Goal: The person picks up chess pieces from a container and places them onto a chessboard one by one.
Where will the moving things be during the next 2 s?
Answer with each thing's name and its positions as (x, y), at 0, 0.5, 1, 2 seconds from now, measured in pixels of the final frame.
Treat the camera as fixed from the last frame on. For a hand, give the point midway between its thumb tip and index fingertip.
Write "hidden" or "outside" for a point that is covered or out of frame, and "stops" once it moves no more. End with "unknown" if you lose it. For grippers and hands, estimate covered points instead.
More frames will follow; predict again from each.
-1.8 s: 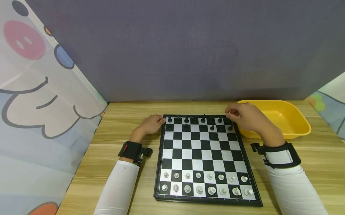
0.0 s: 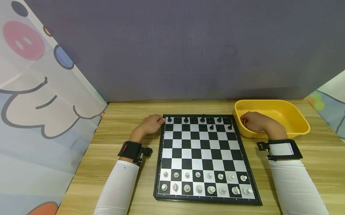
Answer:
black chess pawn: hidden hidden (241, 111) (220, 116)
right hand: (247, 126) (246, 125) (248, 112) (222, 116)

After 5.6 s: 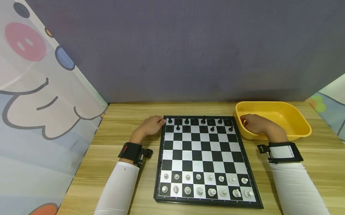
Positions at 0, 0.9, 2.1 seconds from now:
right hand: (245, 126) (247, 121) (242, 111)

